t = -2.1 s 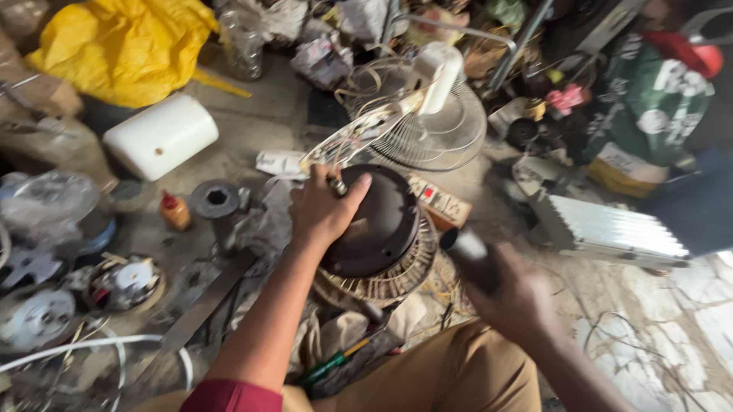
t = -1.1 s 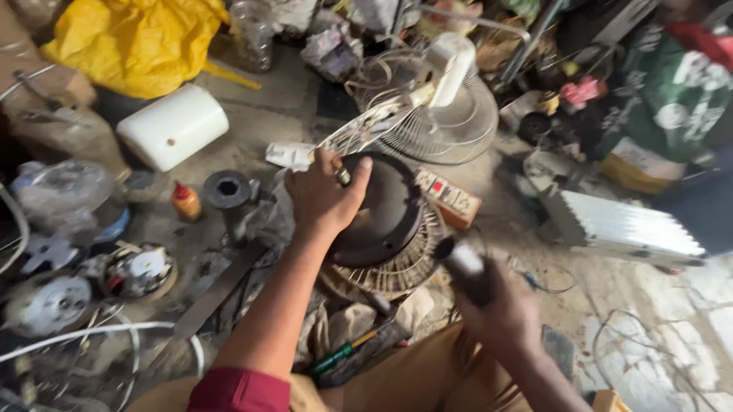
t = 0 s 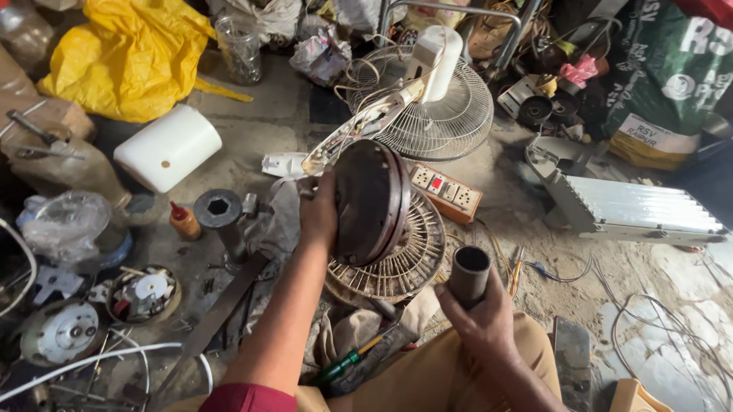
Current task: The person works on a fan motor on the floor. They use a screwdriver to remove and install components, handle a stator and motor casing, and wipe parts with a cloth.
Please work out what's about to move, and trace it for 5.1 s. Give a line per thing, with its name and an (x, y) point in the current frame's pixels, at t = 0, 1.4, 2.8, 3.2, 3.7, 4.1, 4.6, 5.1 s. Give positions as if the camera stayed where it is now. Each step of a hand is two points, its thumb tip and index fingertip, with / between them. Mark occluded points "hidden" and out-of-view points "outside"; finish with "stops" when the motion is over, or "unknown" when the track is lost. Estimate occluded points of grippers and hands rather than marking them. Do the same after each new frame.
maroon ceiling fan motor: (369, 203) (356, 224) (357, 240) stops
short metal pipe: (468, 276) (424, 234) (411, 241) (423, 235) stops
green-handled screwdriver: (350, 359) (350, 359) (350, 359) (350, 359) (328, 370) (341, 323) (370, 352) (426, 380)
dirty grey cloth: (275, 229) (275, 229) (275, 229) (275, 229) (275, 229) (275, 229) (275, 229) (243, 311)
left hand: (327, 165)/(331, 172) (321, 213)/(354, 207) (333, 283)/(295, 236) (306, 286)/(299, 242) (64, 388)/(55, 389) outside outside (206, 317)/(201, 295)
right hand: (440, 290)/(459, 273) (418, 257)/(442, 218) (407, 270)/(403, 224) (417, 281)/(423, 253) (340, 378)/(328, 357) (349, 336)/(341, 321) (351, 319)/(345, 295) (414, 388)/(398, 345)

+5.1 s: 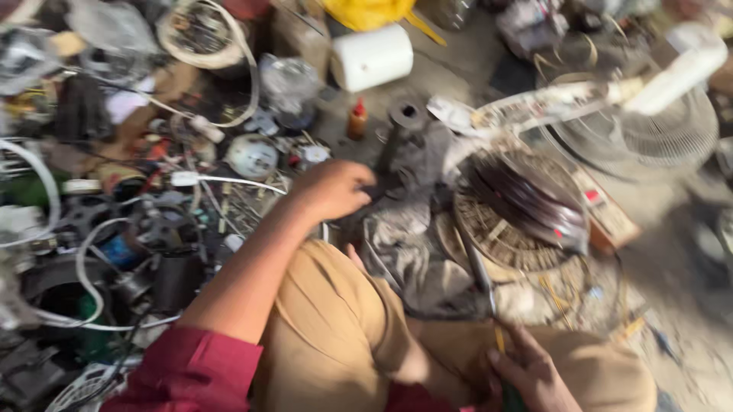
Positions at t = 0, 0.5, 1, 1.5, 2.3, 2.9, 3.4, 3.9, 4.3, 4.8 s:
green-handled screwdriver: (504, 360) (561, 389) (581, 368) (614, 278) (603, 273) (610, 273) (560, 307) (581, 276) (594, 327) (591, 292)
small yellow screwdriver: hidden (420, 286) (424, 245) (430, 183) (458, 175) (461, 191) (468, 201) (472, 191) (472, 199) (484, 196)
dirty grey cloth: (403, 206) (426, 195) (526, 179) stops
left hand: (364, 202)/(367, 185) (382, 166)/(371, 156) (412, 281)/(413, 281) (396, 190)/(389, 179) (436, 180)/(430, 175) (438, 200)/(431, 189) (450, 213)/(438, 206) (442, 199)/(439, 189) (448, 206)/(444, 193) (450, 206)/(454, 190)
right hand: (492, 357)/(492, 318) (559, 365)/(556, 334) (589, 341)/(582, 317) (609, 286)/(599, 261) (604, 284)/(595, 262) (609, 267)/(597, 252) (560, 266)/(560, 257) (573, 267)/(571, 249) (573, 278)/(572, 247) (590, 304)/(578, 261)

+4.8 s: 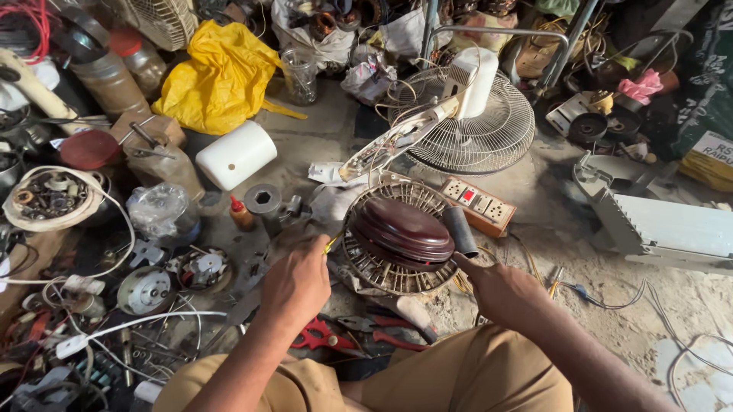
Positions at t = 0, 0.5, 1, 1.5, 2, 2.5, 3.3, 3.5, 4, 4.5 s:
maroon ceiling fan motor: (401, 232) (401, 232) (401, 232) (401, 232) (401, 232) (401, 232) (401, 232) (401, 232) (394, 233) (364, 239)
green-handled screwdriver: (472, 275) (465, 266) (460, 256) hidden hidden hidden (443, 334) (426, 332) (459, 313) (413, 340)
small yellow screwdriver: (330, 243) (315, 220) hidden hidden hidden hidden hidden hidden hidden (303, 258)
left hand: (323, 257)/(323, 241) (300, 225)/(315, 214) (319, 216)/(328, 212) (315, 236)/(330, 221) (322, 216)/(326, 210) (332, 216)/(327, 216) (331, 239)/(330, 229) (333, 241)/(331, 221) (375, 232)/(344, 213) (325, 206)/(334, 220)
right hand: (478, 285)/(456, 252) (458, 266)/(440, 253) (468, 264)/(453, 257) (463, 275)/(449, 261) (466, 266)/(454, 256) (474, 278)/(454, 269) (437, 281)/(436, 272) (430, 279)/(432, 272) (443, 277)/(443, 273) (398, 307)/(423, 259)

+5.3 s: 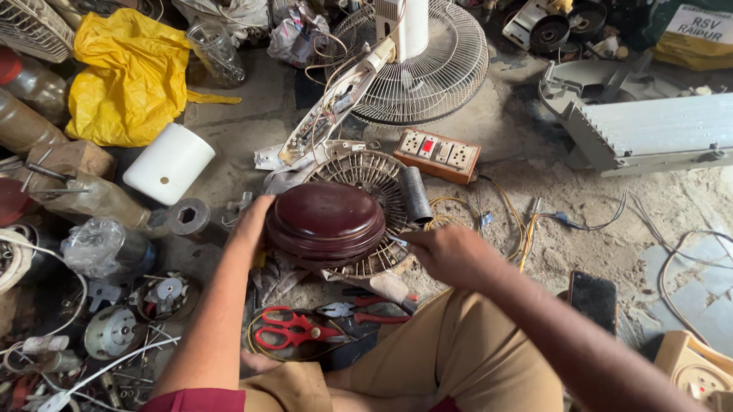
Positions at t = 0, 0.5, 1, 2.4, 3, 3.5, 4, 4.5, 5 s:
green-handled screwdriver: (415, 247) (421, 302) (329, 340) (204, 225) (211, 206) (205, 201) (207, 223) (209, 245) (213, 255)
small yellow screwdriver: (259, 259) hidden hidden (409, 255) (402, 254) (403, 255) (405, 256) (406, 257) (398, 250)
left hand: (268, 193)/(281, 200) (263, 186)/(258, 193) (324, 313)/(359, 307) (254, 212)/(261, 200) (263, 204)/(281, 194) (253, 212)/(268, 209) (258, 220)/(277, 198) (263, 215)/(278, 200) (259, 217)/(270, 203)
right hand: (410, 245)/(400, 235) (412, 260)/(405, 257) (344, 338)/(347, 322) (408, 263)/(404, 244) (402, 258)/(398, 242) (416, 254)/(410, 253) (393, 249)/(385, 260) (407, 267)/(398, 249) (394, 264)/(395, 259)

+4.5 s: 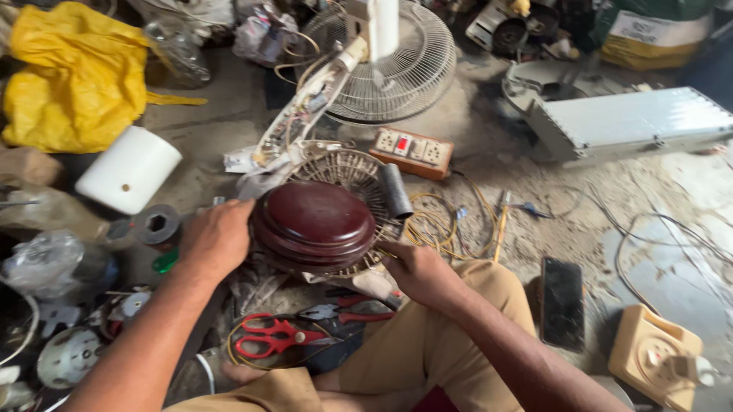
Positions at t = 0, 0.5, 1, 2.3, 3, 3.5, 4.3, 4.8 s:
maroon ceiling fan motor: (314, 225) (316, 224) (319, 232) (315, 226) (312, 230) (311, 230) (300, 223) (298, 223)
green-handled screwdriver: (183, 252) (188, 261) (169, 221) (184, 259) (184, 257) (186, 259) (181, 273) (176, 276)
small yellow screwdriver: (387, 253) (379, 247) hidden (373, 277) hidden hidden (358, 249) (356, 248)
left hand: (240, 218)/(255, 203) (236, 220)/(247, 205) (243, 215)/(246, 214) (235, 224)/(262, 184) (242, 221)/(262, 195) (241, 221)/(258, 193) (226, 239)/(241, 199) (220, 234)/(237, 199)
right hand: (389, 263)/(378, 245) (376, 261)/(376, 256) (401, 243)/(406, 237) (375, 298)/(369, 272) (389, 252)/(397, 252) (372, 269)/(394, 264) (350, 254)/(359, 253) (352, 250)/(357, 252)

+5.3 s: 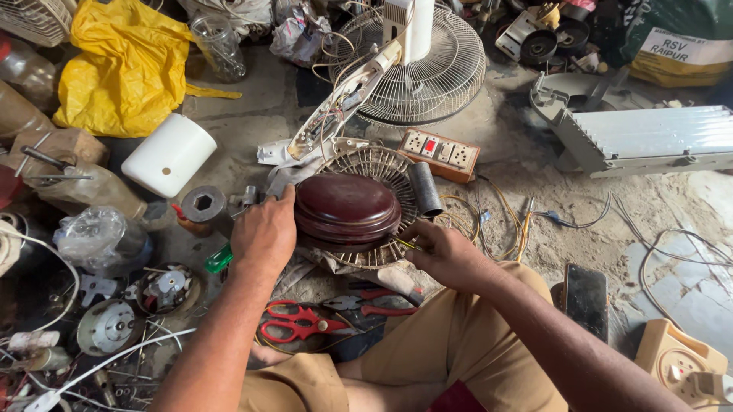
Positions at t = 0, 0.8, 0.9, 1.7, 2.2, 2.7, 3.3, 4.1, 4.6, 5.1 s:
maroon ceiling fan motor: (346, 211) (361, 206) (360, 207) (361, 208) (358, 207) (361, 202) (359, 205) (356, 203) (367, 190) (372, 184)
green-handled screwdriver: (229, 251) (245, 246) (245, 249) (244, 247) (243, 254) (254, 255) (260, 258) (245, 255) (238, 215) (233, 181)
small yellow screwdriver: (407, 244) (386, 270) (393, 266) (388, 255) (393, 248) (412, 265) (419, 231) hidden hidden hidden
left hand: (280, 211)/(285, 187) (297, 203)/(300, 179) (297, 203)/(300, 180) (296, 208)/(304, 177) (294, 211)/(302, 182) (303, 207)/(303, 181) (310, 203)/(305, 182) (294, 211)/(292, 175) (300, 190)/(301, 191) (306, 178)/(303, 182)
right hand: (410, 256)/(407, 237) (393, 279)/(382, 285) (404, 275)/(390, 268) (392, 262)/(384, 264) (400, 253)/(400, 239) (405, 243)/(403, 245) (411, 237)/(404, 244) (410, 234)/(412, 244) (418, 236)/(424, 235) (434, 226)/(438, 226)

